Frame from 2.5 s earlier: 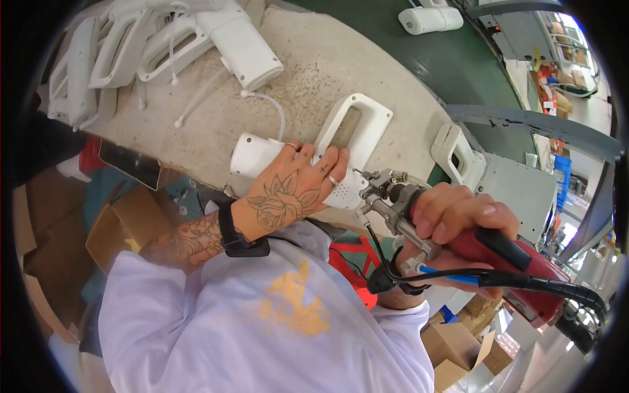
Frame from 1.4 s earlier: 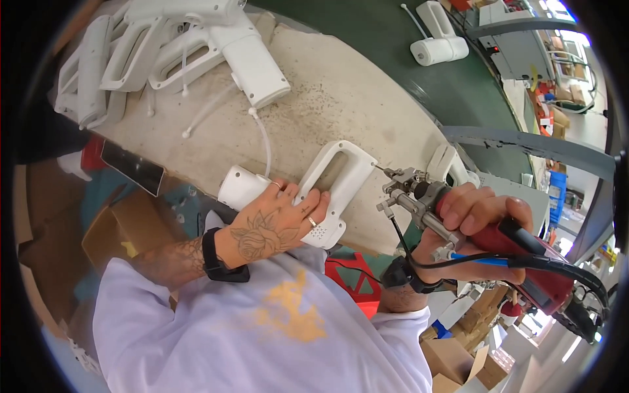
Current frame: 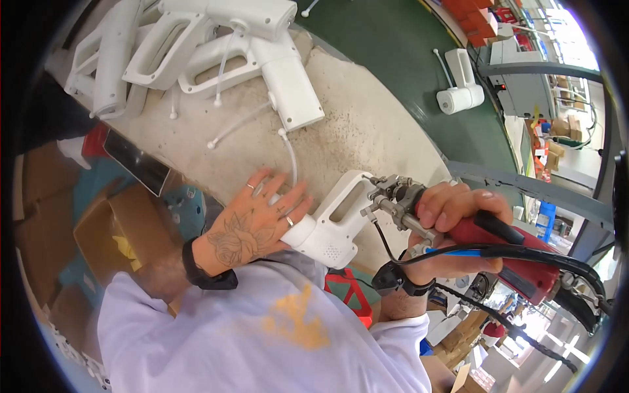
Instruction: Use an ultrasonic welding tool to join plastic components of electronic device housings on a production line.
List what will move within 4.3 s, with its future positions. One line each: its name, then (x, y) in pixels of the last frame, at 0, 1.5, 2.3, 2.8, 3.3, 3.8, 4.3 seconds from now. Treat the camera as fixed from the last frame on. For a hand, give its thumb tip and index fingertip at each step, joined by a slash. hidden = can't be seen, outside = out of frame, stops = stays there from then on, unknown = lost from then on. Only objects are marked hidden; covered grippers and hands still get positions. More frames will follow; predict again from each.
red power screwdriver: (480, 236) (463, 279) (457, 326) (443, 306) (464, 346) (449, 294) (427, 265)
white plastic spray gun housing: (313, 231) (346, 222) (362, 215) (363, 213) (371, 229) (349, 223) (347, 221)
left hand: (287, 241)/(308, 200) (320, 231)/(340, 190) (334, 218)/(350, 181) (332, 219)/(351, 179) (341, 227)/(365, 198) (321, 223)/(341, 193) (319, 223)/(340, 193)
right hand: (499, 286)/(486, 195) (468, 317)/(452, 239) (457, 376)/(478, 305) (434, 348)/(432, 279) outside/(503, 345) (462, 355)/(473, 259) (424, 290)/(421, 223)

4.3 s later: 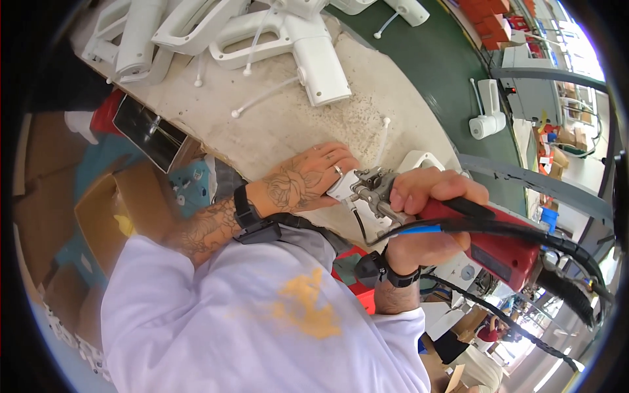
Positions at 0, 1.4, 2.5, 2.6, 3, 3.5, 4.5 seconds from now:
red power screwdriver: (457, 221) (472, 307) hidden hidden hidden (487, 293) (481, 296)
white plastic spray gun housing: (364, 192) (402, 187) (482, 99) stops
white plastic spray gun housing: (405, 9) (405, 9) (457, 31) (474, 76) (374, 213) (402, 194) (398, 191)
left hand: (331, 197)/(355, 167) (348, 185)/(364, 152) (409, 40)/(410, 40) (416, 63)/(416, 62) (360, 152)/(363, 144) (380, 197)/(406, 171) (370, 203)/(395, 177)
right hand: (458, 243)/(447, 182) (461, 352)/(466, 282) (471, 275)/(487, 246) (457, 291)/(487, 270) (478, 268)/(486, 248) (488, 312)/(496, 275) (471, 348)/(492, 278)

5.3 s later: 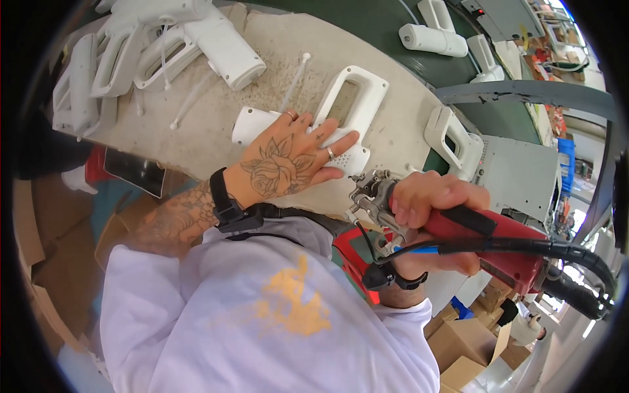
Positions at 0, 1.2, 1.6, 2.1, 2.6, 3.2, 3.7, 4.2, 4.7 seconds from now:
red power screwdriver: (464, 228) (482, 246) (474, 225) (482, 239) (472, 225) (528, 219) (504, 176) (511, 186) (487, 143)
white plastic spray gun housing: (319, 142) (333, 161) (323, 156) (308, 158) (296, 144) (301, 176) (300, 176) (271, 172) (215, 166)
left hand: (334, 173)/(356, 134) (324, 196)/(347, 151) (321, 193)/(344, 149) (323, 195)/(345, 151) (322, 196)/(347, 153) (303, 211)/(326, 170) (304, 217)/(332, 175) (306, 204)/(328, 174) (309, 202)/(332, 173)
right hand: (471, 299)/(446, 193) (490, 319)/(483, 219) (485, 294)/(464, 195) (500, 325)/(497, 203) (461, 258)/(446, 193) (535, 293)/(530, 174) (528, 217)/(488, 136) (542, 262)/(514, 139) (540, 239)/(484, 88)

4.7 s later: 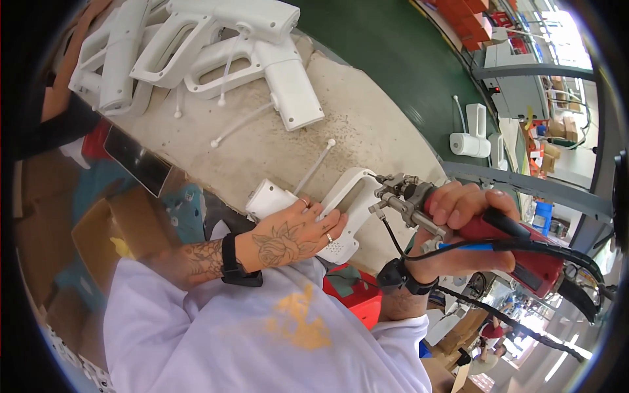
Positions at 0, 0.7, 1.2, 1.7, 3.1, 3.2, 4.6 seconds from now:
red power screwdriver: (486, 231) (483, 244) (464, 289) (452, 258) (464, 307) (470, 317) (438, 319)
white plastic spray gun housing: (316, 224) (316, 221) (337, 210) (336, 209) (353, 195) (355, 197) (359, 209)
left hand: (317, 236)/(344, 215) (312, 236)/(338, 214) (312, 224)/(331, 189) (310, 222)/(334, 190) (326, 208)/(347, 173) (328, 211)/(350, 176) (311, 216)/(332, 179)
right hand: (508, 291)/(495, 193) (507, 286)/(493, 203) (474, 345)/(474, 251) (451, 280)/(441, 228) (466, 348)/(481, 283) (471, 359)/(488, 292) (467, 373)/(480, 302)

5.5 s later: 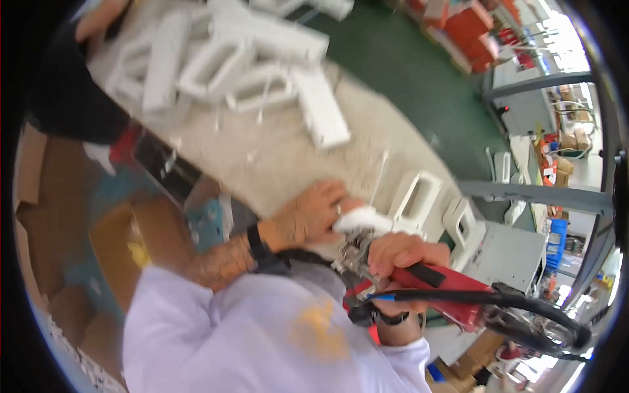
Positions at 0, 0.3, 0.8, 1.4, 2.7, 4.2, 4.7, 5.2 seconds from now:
red power screwdriver: (432, 283) (497, 333) (501, 258) (501, 258) (501, 258) (501, 258) (501, 258) (508, 257)
white plastic spray gun housing: (378, 221) (396, 208) (473, 139) stops
left hand: (338, 232)/(362, 202) (357, 213)/(372, 185) (391, 207)/(398, 176) (346, 224)/(355, 199) (338, 222)/(347, 200) unknown
right hand: (423, 319)/(408, 254) (485, 346)/(488, 290) (448, 337)/(469, 309) (334, 310)/(329, 309) (296, 335)/(291, 328) (328, 332)/(328, 334) (393, 308)/(393, 295) (494, 220)/(529, 214)

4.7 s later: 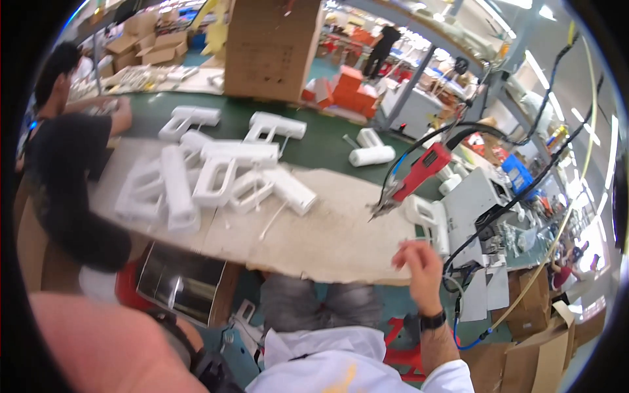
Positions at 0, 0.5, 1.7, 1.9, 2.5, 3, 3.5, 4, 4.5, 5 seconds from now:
red power screwdriver: (421, 171) (468, 185) (469, 179) (471, 188) (479, 238) (476, 251) (468, 246) (459, 248) (491, 251) (466, 229)
white plastic spray gun housing: (274, 125) (274, 125) (318, 120) (375, 165) (373, 219) (356, 229) (356, 231) (356, 230) (357, 236) (352, 239)
right hand: (405, 254)/(399, 249) (407, 161)/(426, 147) (454, 191)/(454, 185) (467, 195)/(459, 190) (499, 219)/(468, 193) (479, 218)/(448, 195) (465, 214)/(441, 194) (466, 218)/(431, 198) (483, 207)/(461, 184) (461, 204)/(439, 179)

